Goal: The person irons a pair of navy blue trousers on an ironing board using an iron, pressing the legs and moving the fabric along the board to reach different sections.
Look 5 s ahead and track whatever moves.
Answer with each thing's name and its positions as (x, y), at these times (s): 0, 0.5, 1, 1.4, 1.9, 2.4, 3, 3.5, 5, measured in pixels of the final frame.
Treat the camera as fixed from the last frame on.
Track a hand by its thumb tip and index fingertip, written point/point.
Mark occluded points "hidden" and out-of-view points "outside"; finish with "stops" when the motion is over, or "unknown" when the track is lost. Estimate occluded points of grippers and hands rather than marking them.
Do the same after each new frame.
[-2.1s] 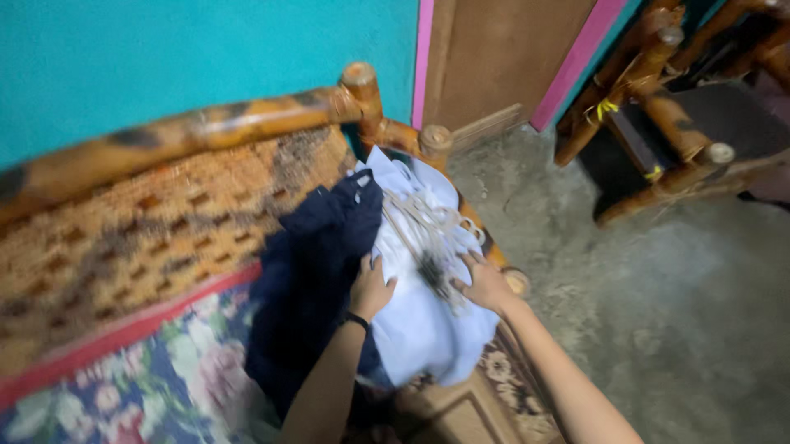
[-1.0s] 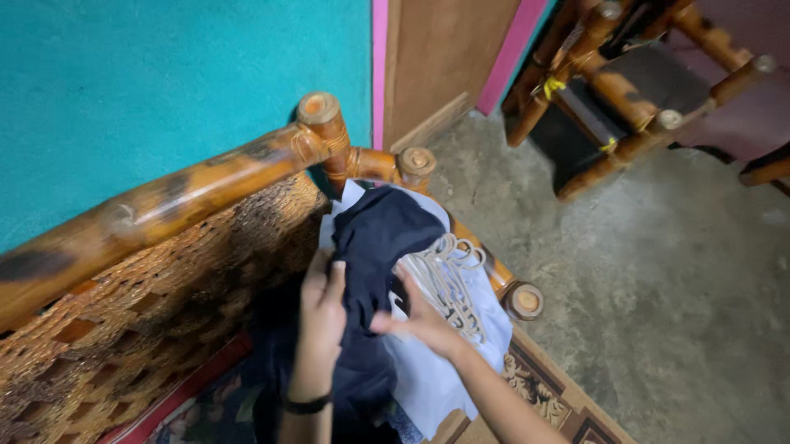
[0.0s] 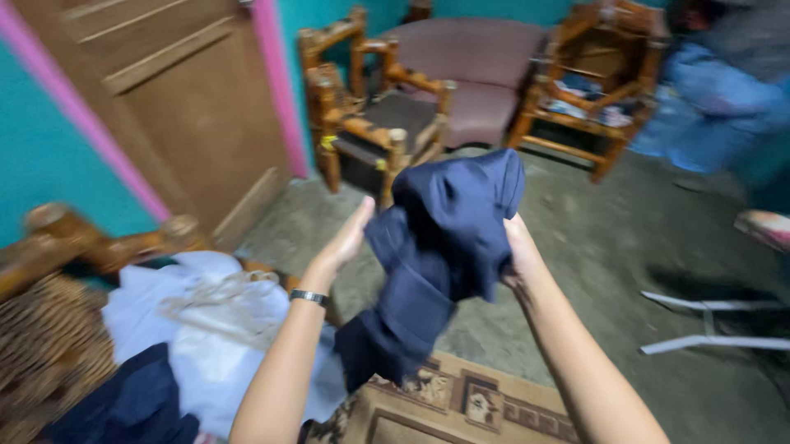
navy blue trousers: (438, 253) (673, 325) (787, 278) outside outside outside outside outside outside
left hand: (368, 199)/(377, 199) (640, 251)/(633, 259) outside outside/(789, 165) outside outside outside outside (742, 207)/(730, 202)
right hand: (478, 211)/(472, 187) (698, 282)/(677, 265) outside outside outside outside outside outside outside

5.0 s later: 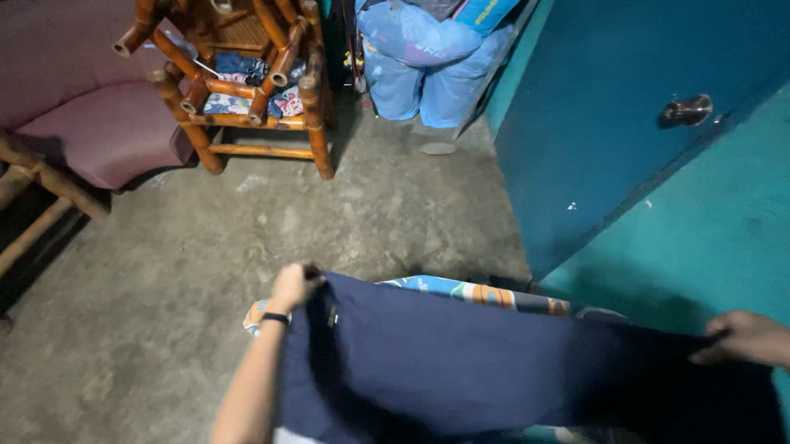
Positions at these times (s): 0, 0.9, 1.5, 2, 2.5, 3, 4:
navy blue trousers: (494, 368) (488, 350) (520, 359) (409, 358) stops
black and grey clothes iron: (601, 316) (601, 316) (601, 316) (664, 417) (660, 408) (574, 349) (690, 341)
left hand: (325, 278)/(319, 269) (465, 322)/(453, 295) (508, 352)/(479, 309) (463, 333)/(450, 303) (523, 352)/(513, 322) (520, 351)/(514, 322) (606, 366)/(587, 329)
right hand: (692, 361)/(713, 357) (650, 321)/(671, 310) (697, 298)/(698, 310) (667, 390)/(685, 383) (671, 378)/(672, 380) (577, 320)/(588, 329) (714, 320)/(722, 330)

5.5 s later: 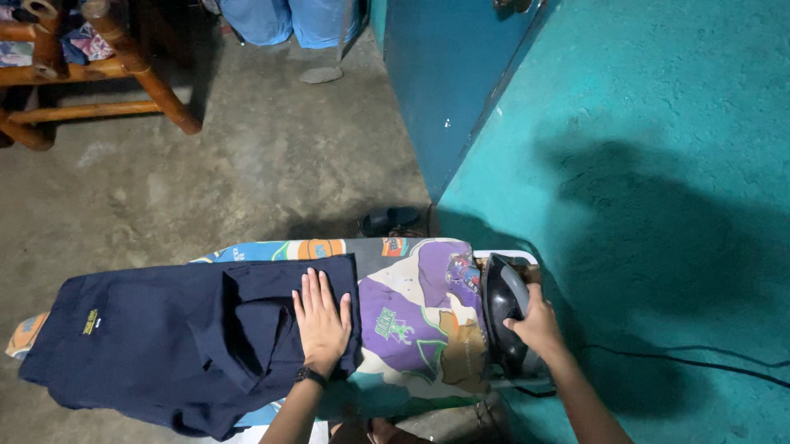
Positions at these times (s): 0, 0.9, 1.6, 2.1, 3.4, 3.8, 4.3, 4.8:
navy blue trousers: (197, 343) (197, 343) (241, 333) (249, 327) (266, 290) (274, 292) (269, 279) (288, 309)
black and grey clothes iron: (509, 314) (411, 307) (493, 255) (296, 272) (213, 356) (155, 351) (213, 336) (190, 301)
left hand: (346, 296)/(319, 273) (289, 318)/(246, 301) (400, 319)/(404, 297) (123, 321)/(116, 320) (92, 300)/(115, 295) (102, 300)/(110, 304) stops
right hand: (505, 320)/(526, 289) (394, 279)/(411, 283) (485, 240)/(505, 244) (272, 260)/(295, 246) (187, 360)/(216, 342) (138, 355)/(169, 332) (186, 334)/(219, 318) (159, 292)/(198, 281)

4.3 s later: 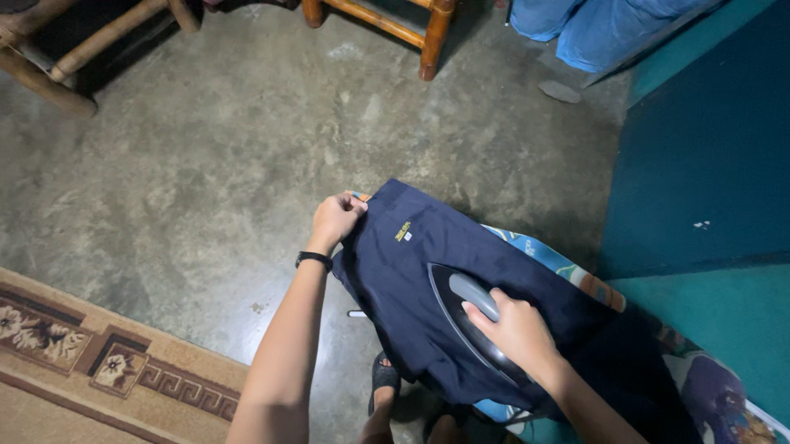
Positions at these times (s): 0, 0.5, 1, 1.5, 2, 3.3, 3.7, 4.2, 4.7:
navy blue trousers: (518, 290) (520, 328) (497, 324) (507, 315) (503, 315) (511, 304) (511, 311) (502, 314) (508, 315)
black and grey clothes iron: (479, 321) (467, 272) (449, 240) (435, 250) (429, 259) (477, 335) (425, 307) (484, 371) (411, 295)
right hand: (462, 304)/(485, 305) (453, 249)/(477, 257) (444, 205)/(452, 224) (442, 215)/(442, 235) (432, 218)/(433, 239) (464, 313)/(471, 325) (411, 300)/(432, 297) (469, 360)/(476, 360) (393, 290)/(417, 286)

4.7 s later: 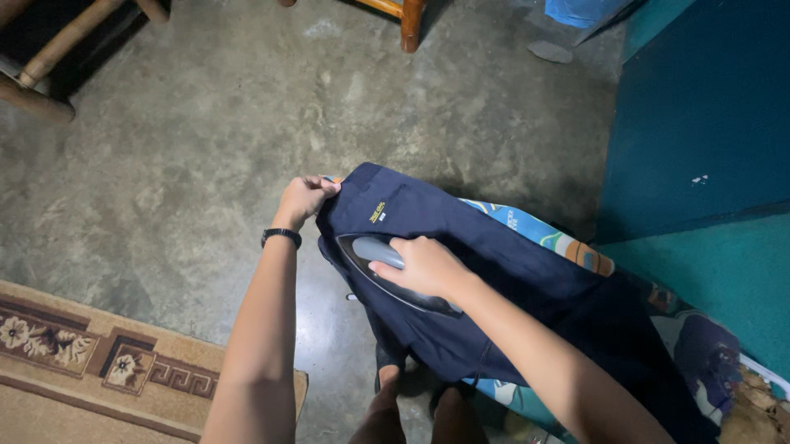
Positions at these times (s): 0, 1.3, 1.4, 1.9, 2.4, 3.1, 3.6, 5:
navy blue trousers: (500, 284) (497, 304) (494, 311) (497, 280) (494, 318) (493, 316) (494, 301) (497, 287)
black and grey clothes iron: (395, 271) (440, 258) (460, 246) (460, 313) (467, 247) (486, 256) (553, 292) (434, 313)
left hand: (336, 188)/(334, 192) (340, 187)/(338, 189) (340, 187)/(339, 187) (338, 189)/(335, 193) (340, 187)/(337, 193) (339, 188)/(335, 194) (383, 204)/(354, 198) (347, 188)/(325, 172)
right hand: (375, 268)/(401, 263) (424, 241)/(448, 240) (439, 215)/(460, 219) (445, 285)/(454, 292) (454, 215)/(472, 224) (469, 232)/(485, 229) (544, 270)/(547, 267) (415, 298)/(435, 298)

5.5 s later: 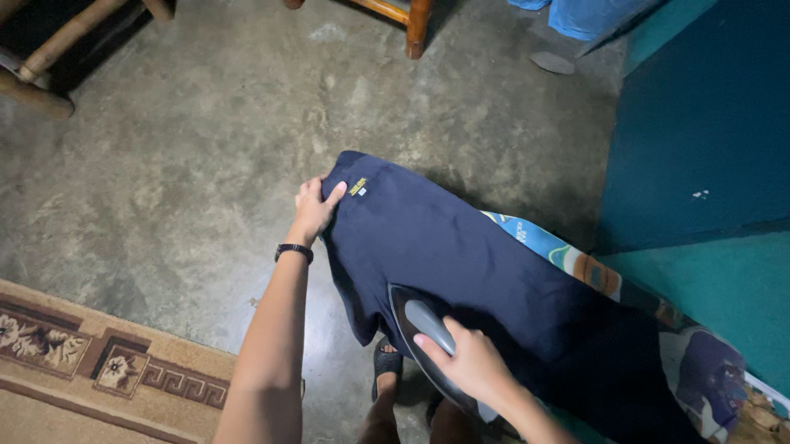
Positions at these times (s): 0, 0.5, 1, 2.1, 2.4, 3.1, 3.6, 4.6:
navy blue trousers: (488, 290) (480, 282) (473, 266) (462, 281) stops
black and grey clothes iron: (436, 349) (396, 279) (392, 272) (503, 287) (493, 320) (577, 318) (492, 259) (487, 312)
left hand: (344, 188)/(325, 177) (292, 178)/(311, 181) (308, 186)/(302, 201) (363, 194)/(344, 167) (360, 194)/(344, 169) (360, 197)/(343, 171) (356, 193)/(341, 168) (352, 195)/(332, 171)
right hand: (416, 337)/(436, 333) (376, 271)/(403, 266) (370, 259)/(395, 253) (495, 252)/(504, 266) (490, 289)/(499, 298) (577, 303)/(582, 309) (479, 245)/(502, 242) (470, 302)/(498, 296)

